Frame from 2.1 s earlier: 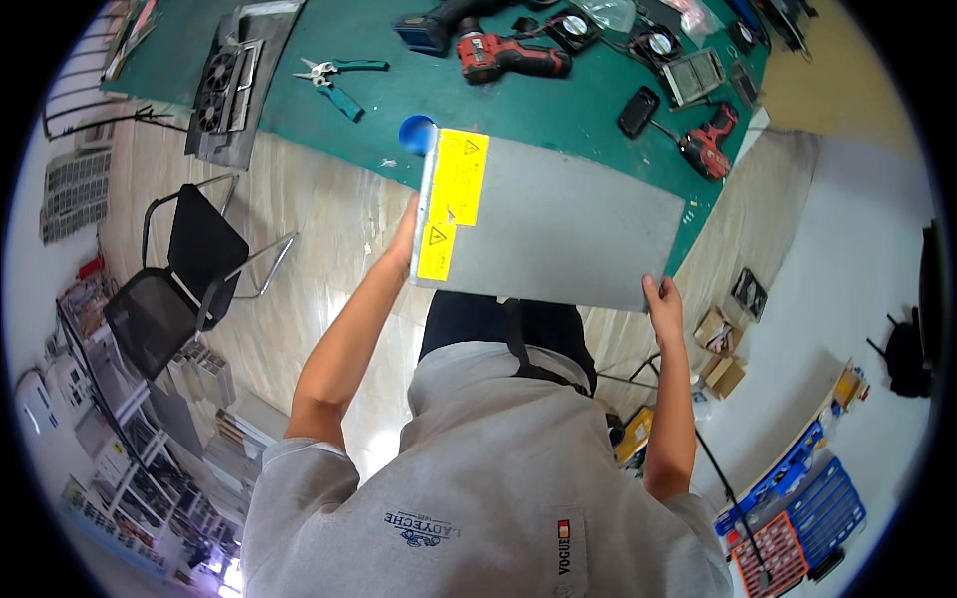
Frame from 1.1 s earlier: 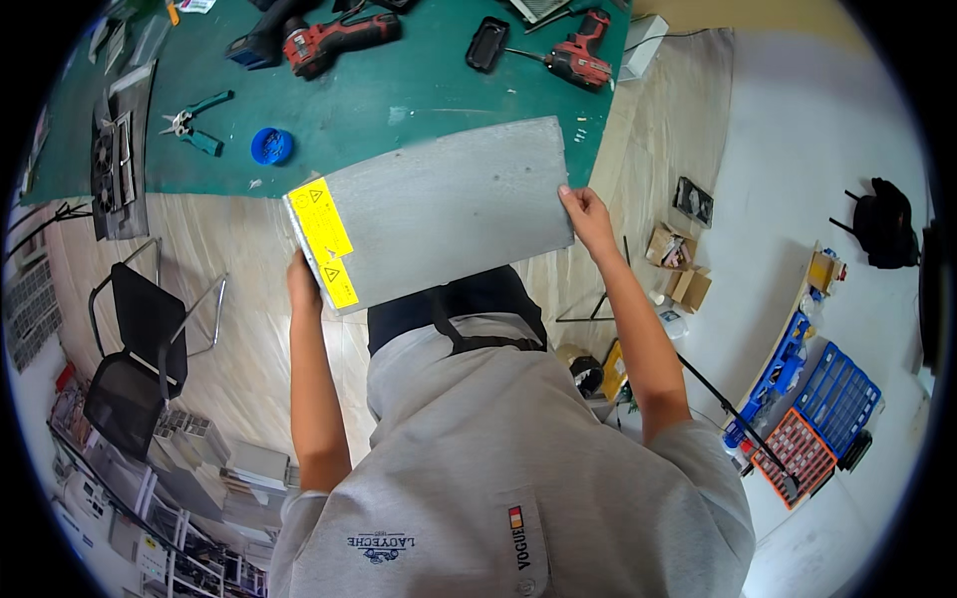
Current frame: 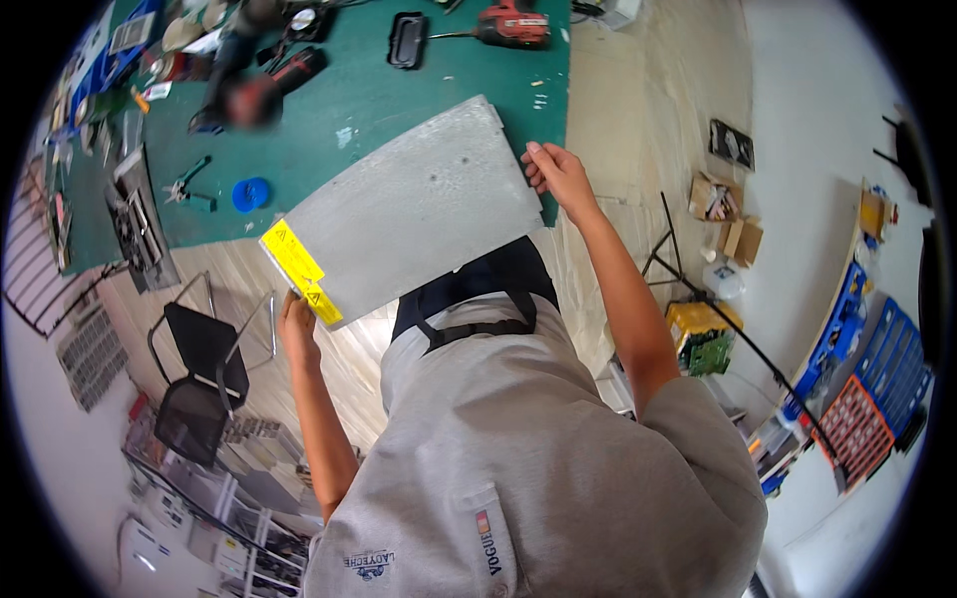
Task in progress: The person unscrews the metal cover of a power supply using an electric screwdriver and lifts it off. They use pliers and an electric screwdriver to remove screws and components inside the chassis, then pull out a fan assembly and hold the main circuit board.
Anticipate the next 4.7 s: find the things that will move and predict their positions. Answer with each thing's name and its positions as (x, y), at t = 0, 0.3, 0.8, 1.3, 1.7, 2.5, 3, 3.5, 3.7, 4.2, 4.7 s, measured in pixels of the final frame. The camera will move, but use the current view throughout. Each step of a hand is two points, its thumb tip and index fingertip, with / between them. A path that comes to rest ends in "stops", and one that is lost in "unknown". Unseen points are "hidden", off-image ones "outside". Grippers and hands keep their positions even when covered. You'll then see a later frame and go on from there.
grey metal cover with yellow warning labels: (407, 209) (402, 206) (397, 202) (406, 201) (416, 198) (405, 212) (388, 217) (357, 208) (350, 224) (382, 225) (313, 236)
left hand: (300, 301)/(297, 286) (284, 299)/(287, 289) (275, 298)/(278, 288) (287, 305)/(281, 286) (298, 297)/(290, 282) (298, 301)/(296, 278) (295, 297)/(296, 279) (287, 285)/(292, 277) (285, 290)/(292, 281) (295, 298)/(294, 288) (280, 293)/(294, 285)
right hand: (530, 148)/(531, 166) (520, 210)/(537, 208) (518, 213)/(539, 206) (522, 204)/(532, 203) (542, 172)/(538, 191) (552, 166)/(559, 195) (541, 162)/(563, 199) (470, 156)/(526, 186) (453, 189)/(511, 220) (557, 165)/(579, 191) (273, 341)/(319, 352)

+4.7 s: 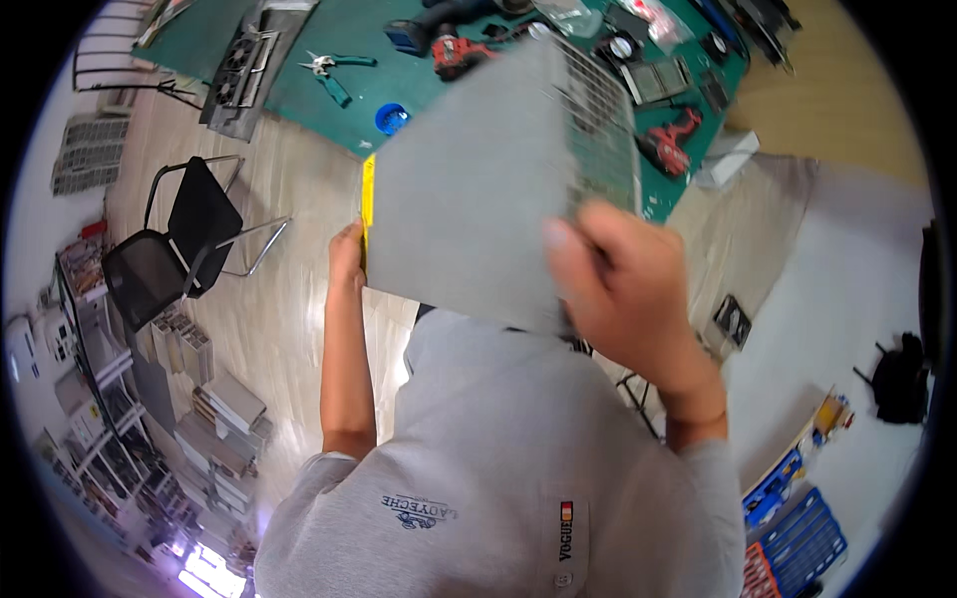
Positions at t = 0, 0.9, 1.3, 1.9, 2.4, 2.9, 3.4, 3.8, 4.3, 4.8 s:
grey metal cover with yellow warning labels: (486, 191) (248, 125) (209, 213) (287, 280) (291, 438) (270, 412) (301, 345) (286, 315) (286, 331) (239, 315)
right hand: (557, 235)/(595, 267) (183, 254)/(172, 240) (169, 354)/(159, 334) (329, 465)/(355, 459) (401, 334)/(399, 350) (340, 364)/(354, 340) (300, 381)/(310, 364) (328, 349)/(334, 344) (338, 371)/(338, 361) (297, 357)/(294, 344)

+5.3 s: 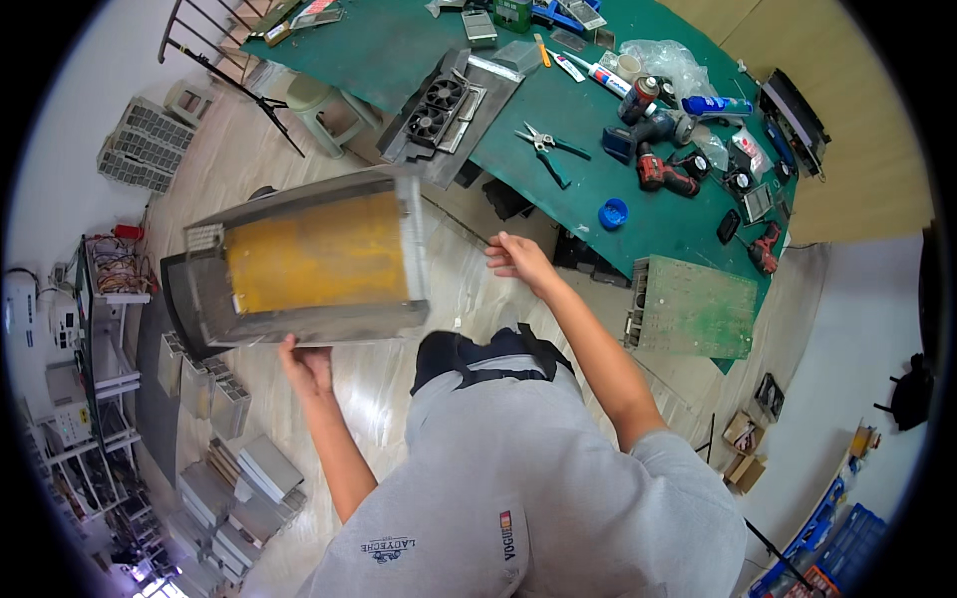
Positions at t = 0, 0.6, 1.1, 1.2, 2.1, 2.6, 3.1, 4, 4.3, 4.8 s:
grey metal cover with yellow warning labels: (311, 260) (278, 144) (333, 101) (341, 98) (397, 92) (374, 57) (389, 73) (405, 93) (408, 101) (401, 101)
metal panel with two black fans: (446, 114) (458, 123) (460, 114) (464, 115) (445, 117) (405, 88) (389, 77) (392, 92) (396, 100) (395, 100)
left hand: (289, 337)/(292, 315) (239, 187)/(247, 185) (290, 111)/(296, 114) (299, 105)/(305, 107) (371, 91)/(374, 99) (356, 103)/(356, 104) (411, 102)/(393, 90) (409, 124)/(388, 105) (396, 121)/(382, 104) (506, 186)/(501, 156)
right hand: (501, 233)/(490, 242) (475, 170)/(472, 194) (498, 164)/(491, 191) (504, 166)/(497, 191) (507, 161)/(504, 191) (465, 107)/(472, 137) (448, 92)/(461, 115) (459, 164)/(464, 172) (504, 263)/(505, 272) (571, 384)/(568, 387)

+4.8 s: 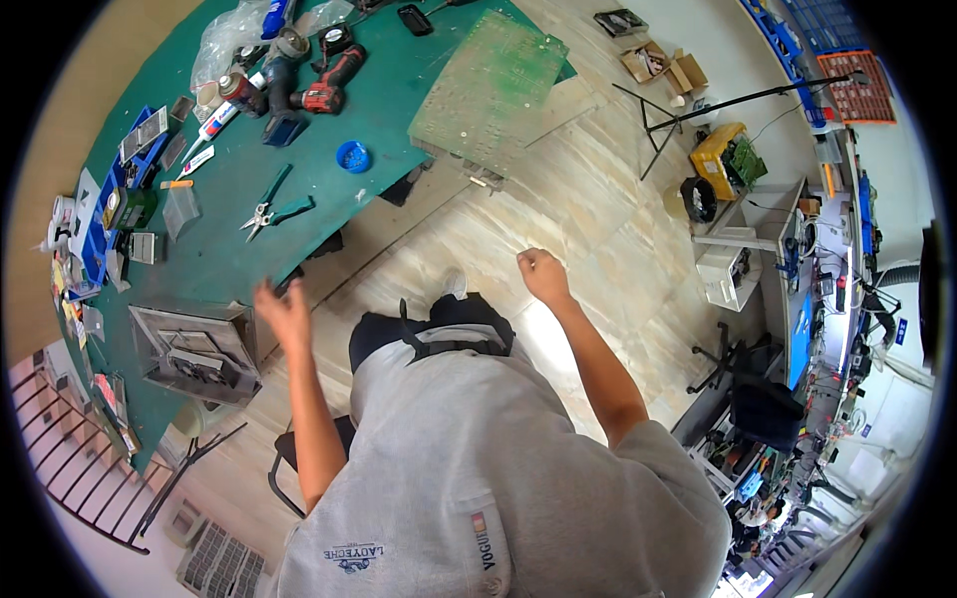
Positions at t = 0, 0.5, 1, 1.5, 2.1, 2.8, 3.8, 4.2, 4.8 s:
left hand: (295, 281)/(265, 276) (427, 202)/(411, 194) (441, 150)/(444, 158) (424, 180)/(420, 189) (443, 196)/(430, 209) (440, 178)/(438, 186) (467, 194)/(460, 204) (481, 197)/(485, 204) (481, 201)/(486, 207)
right hand: (521, 258)/(524, 259) (570, 228)/(569, 232) (585, 78)/(588, 84) (524, 21)/(529, 30) (518, 21)/(519, 32) (520, 22)/(521, 35) (522, 24)/(522, 36) stops

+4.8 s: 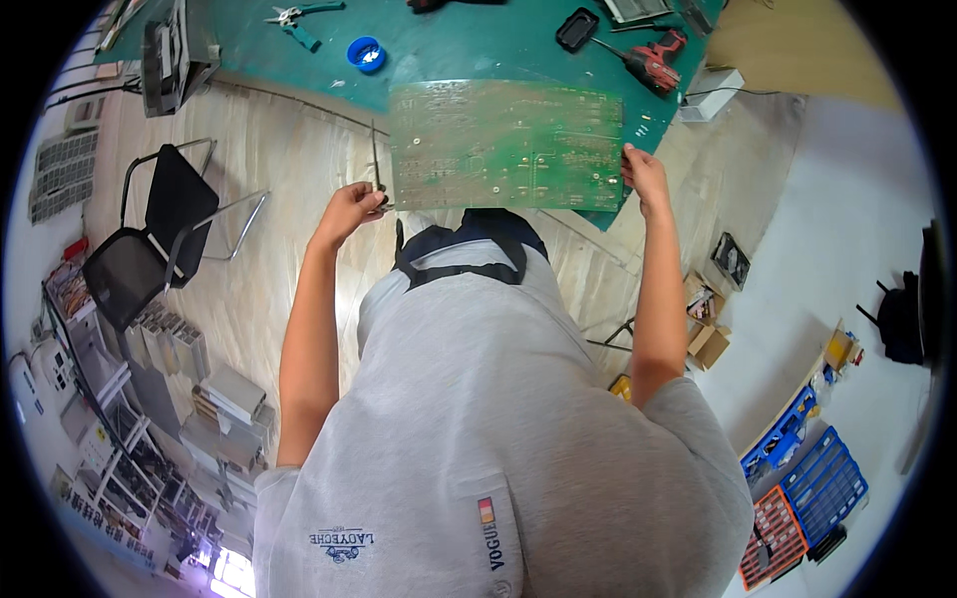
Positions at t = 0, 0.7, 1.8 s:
green main circuit board assembly: (505, 145) (509, 145) (445, 171)
left hand: (381, 193)/(381, 200) (389, 137)/(378, 133) (336, 223)/(340, 205)
right hand: (625, 145)/(617, 152) (627, 139)/(617, 149) (596, 129)/(590, 155)

